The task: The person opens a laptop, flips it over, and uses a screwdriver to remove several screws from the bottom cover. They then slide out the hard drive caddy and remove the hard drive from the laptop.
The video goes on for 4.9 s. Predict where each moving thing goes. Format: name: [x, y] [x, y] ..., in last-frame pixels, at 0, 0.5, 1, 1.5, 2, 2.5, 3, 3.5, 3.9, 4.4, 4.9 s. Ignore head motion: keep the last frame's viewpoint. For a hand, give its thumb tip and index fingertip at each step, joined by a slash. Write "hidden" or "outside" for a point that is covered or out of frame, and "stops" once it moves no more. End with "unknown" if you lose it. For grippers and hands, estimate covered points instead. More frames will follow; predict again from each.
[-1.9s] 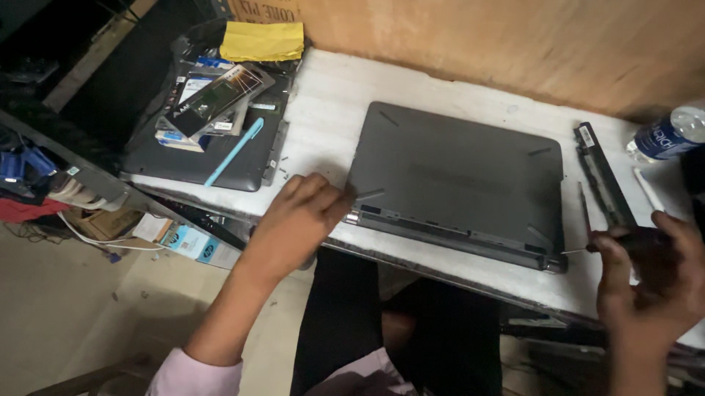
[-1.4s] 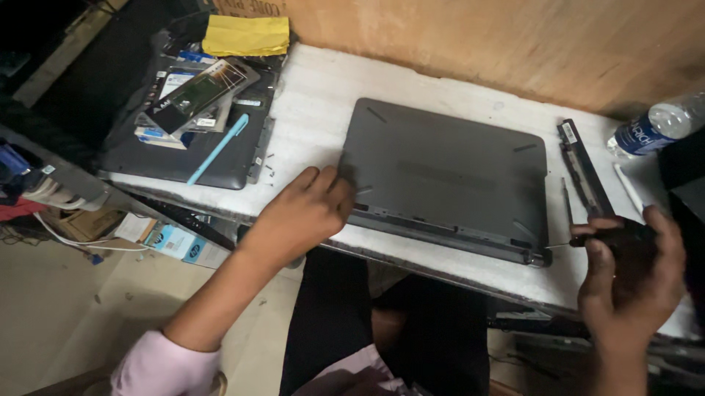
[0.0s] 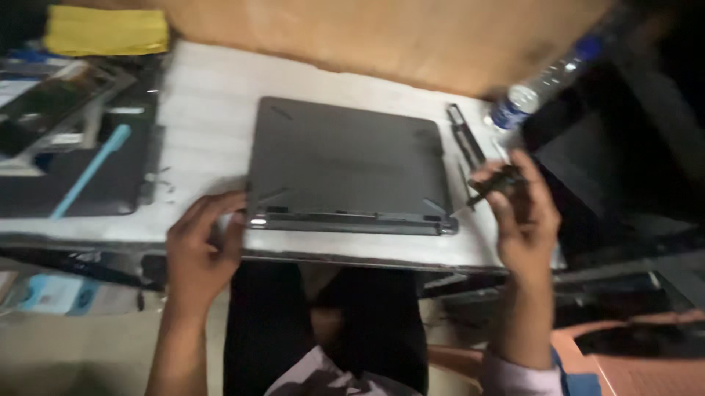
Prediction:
black precision screwdriver: [487, 190] [485, 196] [342, 178] [259, 165] [246, 176] [240, 165] [253, 168] [254, 171] [236, 159] [250, 171] [250, 173]
left hand: [237, 216]/[243, 194] [230, 219]/[241, 198] [238, 222]/[231, 194] [235, 217]/[228, 195] [234, 216]/[230, 197] [201, 217]/[211, 186] [144, 181]/[153, 171] [196, 223]/[200, 204] [289, 229]/[298, 208] [296, 231]/[299, 220] [302, 233]/[299, 209]
right hand: [498, 192]/[514, 163] [494, 197]/[509, 170] [355, 185]/[368, 142] [280, 164]/[271, 119] [275, 175]/[245, 141] [241, 157]/[241, 112] [241, 160]/[236, 123] [230, 168]/[204, 134] [234, 167]/[199, 131] [226, 178]/[194, 140] [247, 180]/[218, 140]

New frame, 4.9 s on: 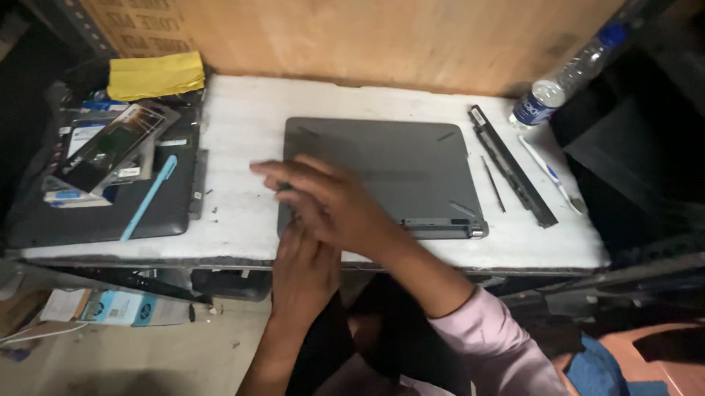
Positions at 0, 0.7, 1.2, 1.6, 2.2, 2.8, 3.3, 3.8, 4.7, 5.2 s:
black precision screwdriver: [286, 191] [285, 178] [275, 195] [318, 178] [345, 182] [347, 181] [355, 201] [330, 185] stops
left hand: [337, 244]/[332, 221] [333, 245]/[324, 227] [208, 219]/[203, 207] [217, 191]/[210, 184] [211, 191]/[207, 183] [211, 191]/[205, 182] [207, 189]/[200, 181] [206, 191]/[198, 182] stops
right hand: [284, 198]/[257, 165] [286, 189]/[260, 152] [272, 195]/[250, 174] [325, 175]/[311, 160] [350, 176]/[344, 145] [360, 174]/[349, 145] [368, 199]/[348, 190] [341, 188]/[328, 152] [349, 195]/[320, 163] [337, 189]/[322, 155]

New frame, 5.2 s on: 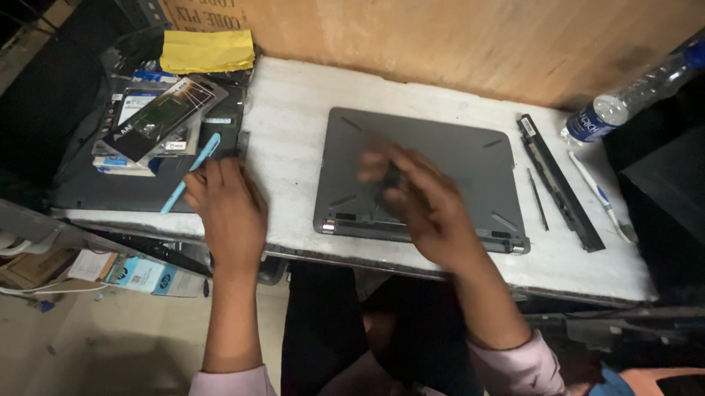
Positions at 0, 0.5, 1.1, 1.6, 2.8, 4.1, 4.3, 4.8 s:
black precision screwdriver: [388, 184] [391, 183] [395, 190] [392, 191] [548, 98] [668, 87] [669, 86] [554, 110]
left hand: [244, 176]/[241, 169] [244, 178]/[243, 174] [238, 188]/[242, 157] [242, 191]/[252, 161] [226, 170]/[225, 165] [501, 155]/[510, 155] [525, 153]/[517, 151] [426, 134]/[432, 111]
right hand: [388, 191]/[381, 154] [394, 192]/[383, 157] [385, 190]/[386, 157] [386, 191]/[382, 156] [549, 94]/[570, 76] [661, 79]/[703, 62] [654, 79]/[697, 61] [552, 106]/[569, 74]

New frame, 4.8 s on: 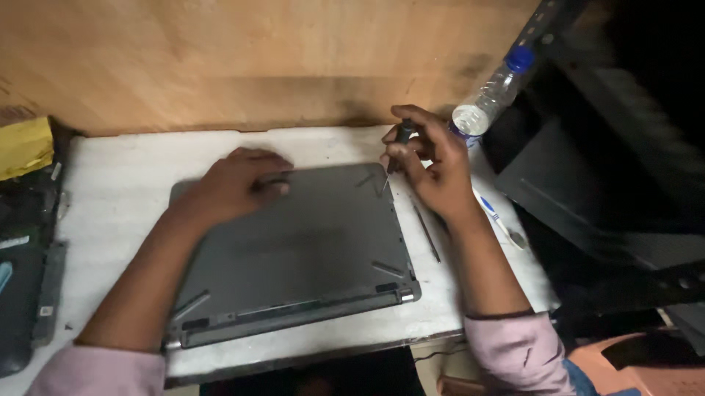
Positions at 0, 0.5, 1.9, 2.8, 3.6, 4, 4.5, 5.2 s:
black precision screwdriver: [398, 148] [394, 151] [391, 158] [401, 168] [404, 169] [403, 168] [405, 164] [415, 140]
left hand: [286, 193]/[289, 165] [277, 200]/[283, 170] [279, 200]/[283, 169] outside [37, 350]/[40, 320] [43, 337]/[40, 324] [47, 333]/[42, 330] [169, 166]/[179, 154]
right hand: [395, 144]/[400, 109] [395, 146]/[398, 109] [397, 151]/[401, 116] [352, 143]/[356, 131] [362, 134]/[368, 123] [363, 138]/[369, 126] [376, 143]/[383, 131] [420, 139]/[438, 113]

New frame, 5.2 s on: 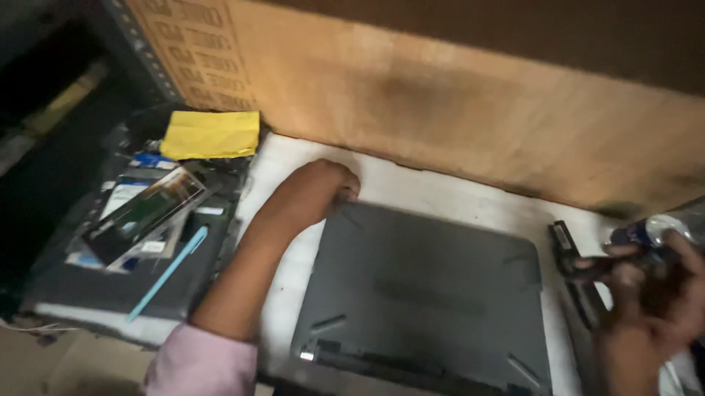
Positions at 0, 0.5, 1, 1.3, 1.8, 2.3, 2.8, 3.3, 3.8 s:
black precision screwdriver: [617, 264] [583, 278] [545, 288] [541, 314] [480, 194] [440, 201] [414, 206] [409, 206] [392, 201]
dark grey laptop: [427, 299] [427, 299] [419, 313] [411, 334] [411, 354] stops
left hand: [337, 191]/[348, 184] [332, 201]/[346, 195] [333, 238]/[354, 232] [342, 245]/[353, 243] [361, 248]/[367, 247] [354, 252]/[364, 249] [350, 247]/[366, 247] [348, 248]/[362, 249] [348, 255]/[356, 253]
right hand: [628, 268]/[662, 246] [599, 268]/[613, 251] [568, 269]/[571, 240] [561, 299]/[568, 268] [489, 185]/[506, 151] [451, 185]/[465, 155] [422, 201]/[439, 161] [415, 202]/[430, 162] [401, 204]/[407, 165]

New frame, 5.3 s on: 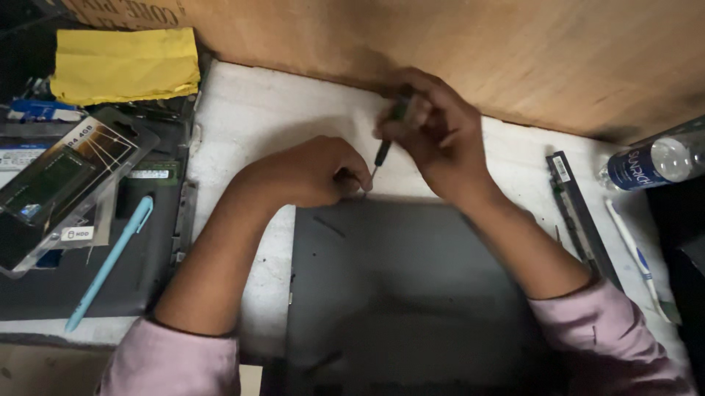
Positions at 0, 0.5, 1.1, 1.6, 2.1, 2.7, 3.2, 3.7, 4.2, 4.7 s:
black precision screwdriver: [390, 132] [392, 134] [384, 134] [391, 138] [408, 127] [411, 118] [426, 104] [485, 74] [480, 89] [466, 108]
tiny black screw: hidden hidden [363, 198] [362, 197] [359, 179] [363, 168] [381, 172] [400, 135] [379, 145] [379, 148]
left hand: [351, 191]/[362, 188] [351, 189]/[361, 190] [358, 183]/[362, 181] [350, 193]/[353, 186] [352, 186]/[356, 181] [354, 176]/[360, 174] [371, 177]/[375, 179] [381, 138]/[385, 130] [373, 149]/[372, 144] [377, 155]/[374, 147]
right hand: [389, 129]/[395, 75] [391, 123]/[395, 72] [387, 131]/[387, 74] [396, 119]/[401, 73] [425, 104]/[433, 63] [422, 110]/[444, 55] [424, 104]/[459, 18] [492, 65]/outside [481, 85]/[566, 6] [455, 109]/[534, 43]

